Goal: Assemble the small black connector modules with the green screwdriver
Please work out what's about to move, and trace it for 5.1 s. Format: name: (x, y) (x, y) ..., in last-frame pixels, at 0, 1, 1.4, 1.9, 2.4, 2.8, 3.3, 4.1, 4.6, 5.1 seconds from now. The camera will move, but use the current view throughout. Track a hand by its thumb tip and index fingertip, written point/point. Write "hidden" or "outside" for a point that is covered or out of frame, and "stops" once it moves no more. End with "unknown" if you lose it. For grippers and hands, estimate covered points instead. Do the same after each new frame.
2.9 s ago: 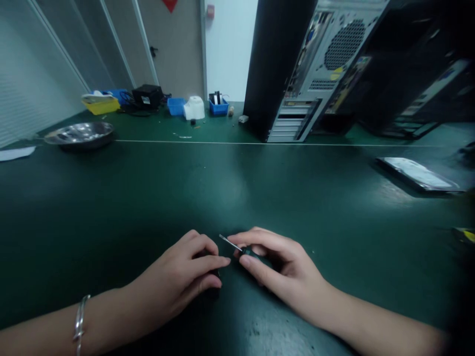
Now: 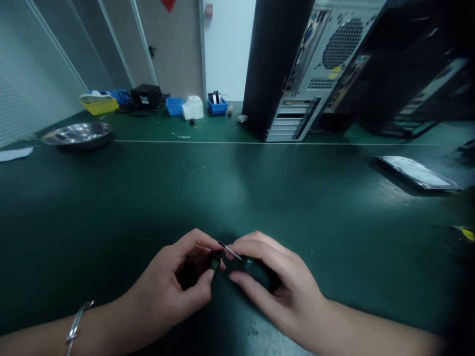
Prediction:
black connector housing: (209, 261) (206, 244) (207, 252) (207, 252) (199, 235) (200, 243) (199, 252) (203, 252) (203, 251) (200, 258)
small green circuit board: (215, 264) (208, 246) (209, 256) (210, 255) (206, 250) (204, 246) (207, 254) (209, 253) hidden hidden
left hand: (215, 272)/(223, 257) (202, 241)/(214, 236) (208, 247)/(218, 246) (207, 250)/(217, 243) (205, 241)/(208, 234) (210, 250)/(212, 229) (204, 261)/(215, 231) (205, 258)/(222, 241) (210, 255)/(224, 243) (207, 263)/(221, 251)
right hand: (237, 274)/(224, 259) (235, 268)/(217, 251) (236, 276)/(215, 257) (236, 279)/(216, 258) (234, 277)/(217, 259) (236, 272)/(219, 252) (236, 273)/(216, 255) (236, 272)/(216, 254) (237, 269)/(220, 250) (244, 267)/(235, 260)

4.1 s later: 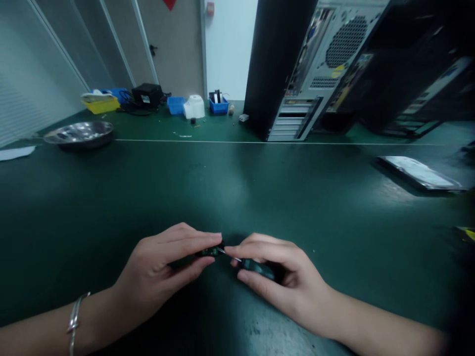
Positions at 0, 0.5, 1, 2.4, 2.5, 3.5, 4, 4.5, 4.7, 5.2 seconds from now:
green-handled screwdriver: (249, 264) (249, 261) (255, 261) outside outside outside (213, 339) (231, 321) (248, 293) (247, 238)
black connector housing: (206, 251) (206, 251) (204, 258) (205, 268) (207, 271) (200, 284) (182, 287) (191, 291) (209, 296) (210, 257)
small green circuit board: (212, 252) hidden hidden hidden hidden outside (174, 337) (194, 317) (216, 287) (229, 243)
left hand: (208, 258)/(226, 241) (214, 254)/(227, 243) (211, 263)/(224, 250) (216, 278)/(223, 263) (216, 283)/(224, 266) (203, 318)/(220, 285) (208, 295)/(202, 297) (212, 308)/(212, 294) (214, 304)/(217, 294) (216, 285)/(216, 240)
right hand: (240, 272)/(220, 254) (241, 269)/(224, 250) (248, 266)/(239, 259) outside outside outside outside/(172, 314) (185, 349)/(189, 294) (212, 309)/(212, 270) (228, 256)/(227, 234)

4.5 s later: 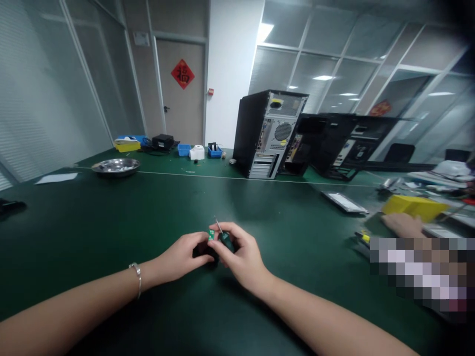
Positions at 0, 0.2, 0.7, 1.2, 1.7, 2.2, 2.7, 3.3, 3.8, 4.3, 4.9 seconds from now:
green-handled screwdriver: (225, 236) (232, 231) (233, 226) (232, 222) (232, 227) (233, 228) (232, 228) (232, 230) (233, 226) stops
black connector housing: (203, 249) (213, 252) (213, 238) (218, 220) (218, 226) (218, 226) (218, 227) (221, 229) (218, 227) (215, 224) (215, 220)
small green circuit board: (212, 235) (219, 229) (223, 228) (222, 222) (222, 227) (222, 226) (221, 228) (220, 228) (219, 228) (216, 227) (217, 220)
left hand: (214, 257)/(214, 252) (216, 255)/(217, 252) (216, 251)/(216, 230) (222, 229)/(220, 216) (224, 238)/(223, 223) (224, 237)/(222, 223) (224, 237)/(221, 224) (224, 231)/(225, 223) (221, 232)/(224, 220) (219, 232)/(222, 221) (215, 220)/(219, 218)
right hand: (209, 242)/(209, 230) (218, 235)/(217, 225) (223, 233)/(222, 226) (221, 228)/(220, 220) (221, 231)/(220, 224) (222, 230)/(221, 226) (221, 233)/(220, 228) (219, 236)/(218, 230) (225, 227)/(221, 221) (225, 225)/(222, 221) (227, 221)/(224, 226)

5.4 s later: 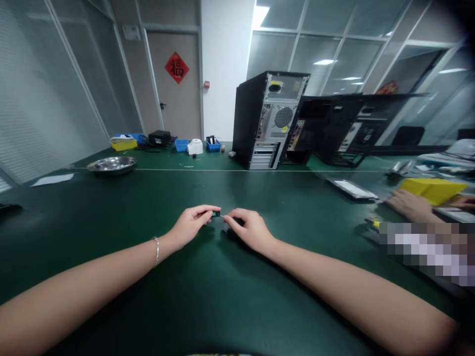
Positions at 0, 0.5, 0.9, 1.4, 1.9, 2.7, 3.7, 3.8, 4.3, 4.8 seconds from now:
left hand: (213, 213)/(220, 210) (216, 215)/(221, 213) (217, 215)/(220, 212) (217, 218)/(220, 213) (218, 218)/(221, 214) (217, 218)/(220, 213) (219, 222)/(221, 218) (219, 222)/(221, 218) (214, 210)/(214, 207) (217, 215)/(221, 208)
right hand: (225, 218)/(224, 224) (224, 219)/(227, 230) (224, 220)/(227, 231) (224, 220)/(228, 231) (224, 221)/(230, 233) (224, 220)/(228, 232) (224, 222)/(230, 234) (223, 221)/(230, 234) (224, 220)/(227, 230) (225, 218)/(227, 228)

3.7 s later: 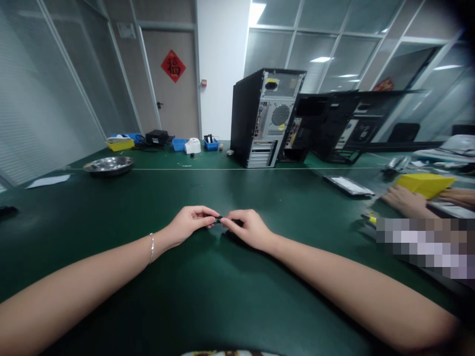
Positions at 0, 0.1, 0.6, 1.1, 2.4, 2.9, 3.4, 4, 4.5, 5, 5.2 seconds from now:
black connector housing: (217, 219) (217, 219) (207, 209) (212, 207) (214, 212) (215, 213) (215, 214) (216, 214) (216, 215) (209, 211) (208, 211)
left hand: (216, 221)/(219, 217) (216, 220)/(219, 216) (212, 209)/(212, 205) (215, 213)/(219, 207) (217, 216)/(217, 209) (216, 217)/(218, 209) (215, 219)/(219, 211) (216, 220)/(219, 212) (216, 219)/(219, 212) (213, 214)/(209, 209) (211, 214)/(207, 208)
right hand: (221, 220)/(228, 233) (221, 219)/(228, 232) (222, 218)/(225, 228) (223, 216)/(225, 226) stops

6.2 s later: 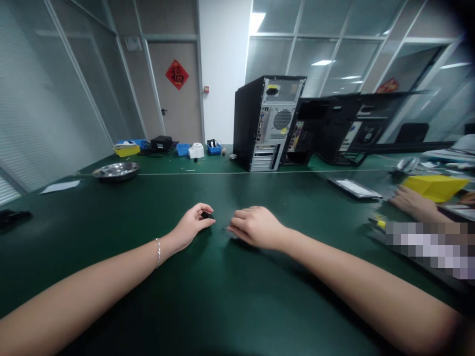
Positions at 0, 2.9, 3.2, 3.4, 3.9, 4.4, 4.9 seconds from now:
green-handled screwdriver: (235, 230) (245, 217) (247, 184) (241, 183) (231, 216) (237, 214) (235, 225)
right hand: (229, 228)/(237, 231) (249, 218)/(249, 215) (238, 185)/(247, 191) (221, 180)/(231, 190) (224, 214)/(230, 221) (227, 210)/(231, 220) (225, 222)/(230, 227)

